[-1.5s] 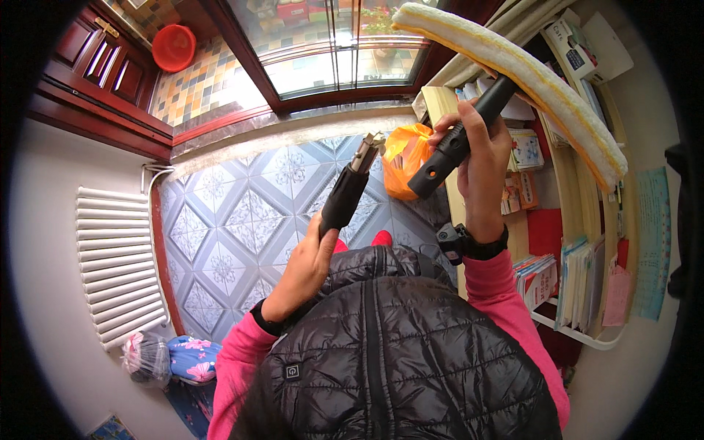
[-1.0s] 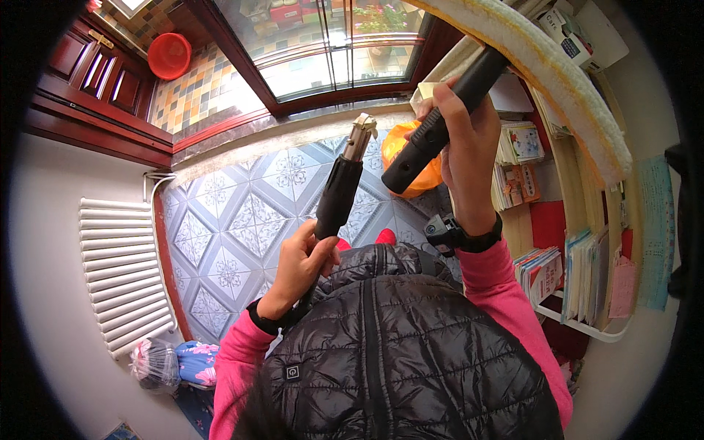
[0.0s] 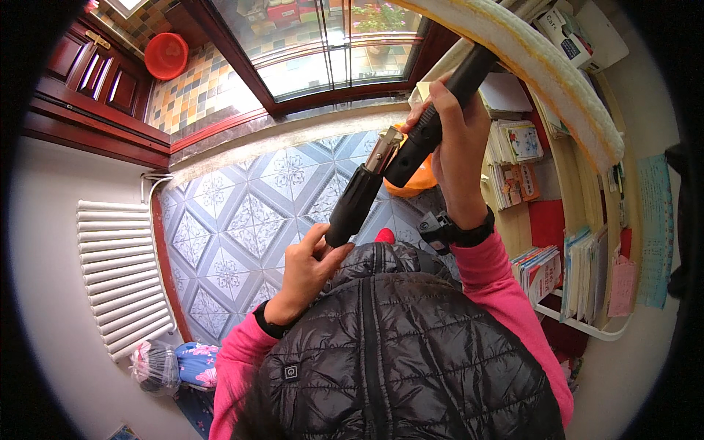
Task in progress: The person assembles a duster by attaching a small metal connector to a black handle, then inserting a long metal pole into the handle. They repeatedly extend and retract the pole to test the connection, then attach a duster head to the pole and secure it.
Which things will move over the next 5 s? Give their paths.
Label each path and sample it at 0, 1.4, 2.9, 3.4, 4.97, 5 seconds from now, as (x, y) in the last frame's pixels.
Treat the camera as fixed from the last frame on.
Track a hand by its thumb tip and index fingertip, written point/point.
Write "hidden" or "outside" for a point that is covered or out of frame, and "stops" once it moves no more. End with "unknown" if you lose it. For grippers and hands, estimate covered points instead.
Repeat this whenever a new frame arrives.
telescopic metal pole with black grip: (347, 220) (347, 222) (362, 238) (361, 240) (366, 249) (366, 250)
white and yellow duster head with black handle: (484, 55) (516, 63) (478, 73) (443, 82) (451, 106) (452, 107)
left hand: (349, 247)/(338, 235) (347, 248)/(336, 235) (358, 265)/(349, 245) (363, 242)/(377, 221) (381, 218)/(388, 228) (381, 218)/(389, 227)
right hand: (439, 85)/(435, 84) (477, 79)/(475, 76) (443, 96)/(440, 103) (414, 107)/(413, 114) (418, 137)/(411, 139) (418, 137)/(413, 142)

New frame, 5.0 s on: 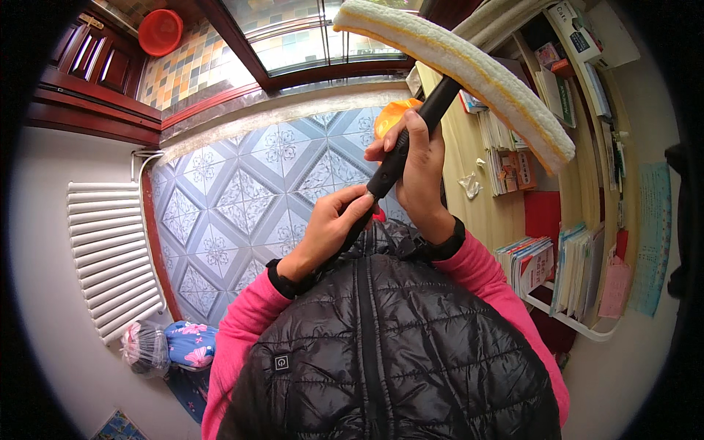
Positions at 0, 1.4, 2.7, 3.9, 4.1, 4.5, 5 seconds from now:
telescopic metal pole with black grip: (352, 232) (338, 222) (332, 167) (324, 186) (318, 197) (324, 200) (328, 175)
white and yellow duster head with black handle: (452, 82) (429, 81) outside outside outside outside hidden
left hand: (369, 198)/(377, 208) (343, 257)/(349, 231) (339, 224)/(320, 226) (330, 269)/(311, 269) (328, 268)/(309, 270) (331, 265)/(319, 261) (333, 232)/(316, 240)
right hand: (413, 113)/(407, 117) (394, 108)/(391, 116) outside (348, 45)/(364, 63) (366, 47)/(306, 16) (381, 44)/(380, 68) outside/(408, 13)

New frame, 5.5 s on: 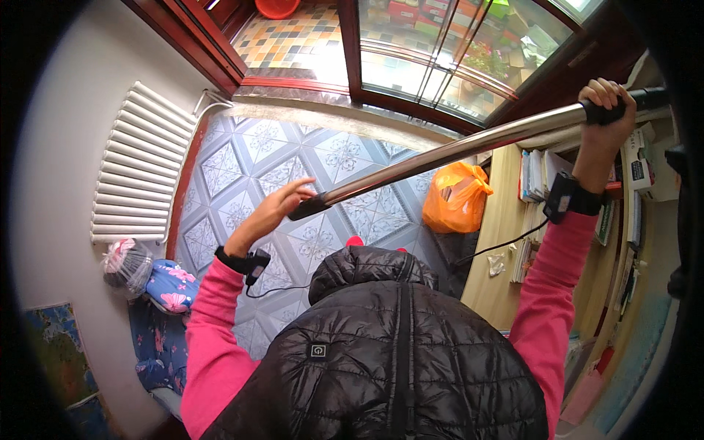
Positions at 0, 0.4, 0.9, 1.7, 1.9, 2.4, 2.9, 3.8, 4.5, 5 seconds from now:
telescopic metal pole with black grip: (451, 151) (455, 173) (421, 173) (404, 222) (403, 221) (410, 224) (404, 227) (390, 233) (386, 231) (384, 188)
white and yellow duster head with black handle: (653, 98) (650, 84) (612, 70) (541, 87) (537, 95) (551, 99) (541, 110) (538, 104) (576, 123) (535, 144)
left hand: (306, 197)/(315, 180) (320, 242)/(314, 234) (380, 229)/(380, 190) (406, 254)/(395, 248) (412, 246)/(397, 244) (417, 255)/(404, 246) (405, 259)/(391, 252) (384, 270)/(376, 259) (383, 268)/(375, 257) (403, 228)/(411, 200)
right hand: (624, 94)/(619, 97) (613, 96)/(609, 100) (491, 113)/(488, 120) (494, 111)/(498, 136) (486, 113)/(494, 133) (505, 115)/(508, 130) (518, 108)/(518, 127) (520, 95)/(526, 119) (576, 99)/(574, 119) (516, 130)/(514, 151)

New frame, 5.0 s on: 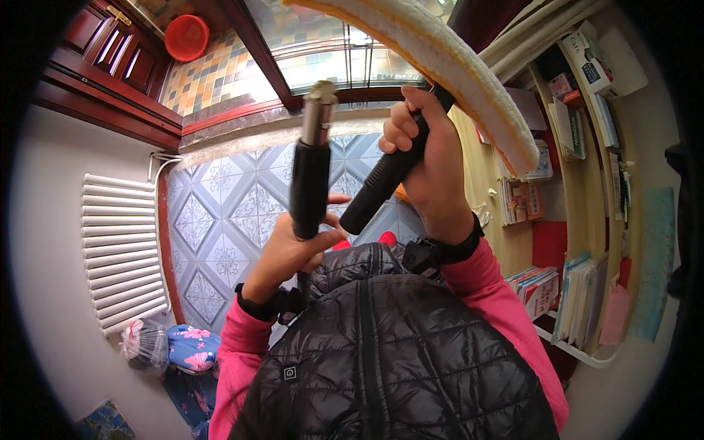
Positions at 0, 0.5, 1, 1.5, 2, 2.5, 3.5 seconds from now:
telescopic metal pole with black grip: (308, 203) (335, 219) (330, 213) (334, 213) (325, 221) (316, 225) (340, 251)
white and yellow duster head with black handle: (442, 95) (433, 124) (423, 132) (412, 127) (429, 143) (440, 147) (486, 141)
left hand: (340, 236)/(341, 203) (359, 259)/(359, 244) (356, 250)/(357, 250) (358, 257)/(360, 256) (352, 258)/(354, 243) (346, 254)/(343, 252) (352, 282)/(349, 281)
right hand: (411, 89)/(420, 113) (406, 124)/(405, 135) (405, 127)/(400, 149) (411, 126)/(407, 148) (422, 127)/(421, 146) (434, 128)/(433, 143) (470, 127)/(462, 152)

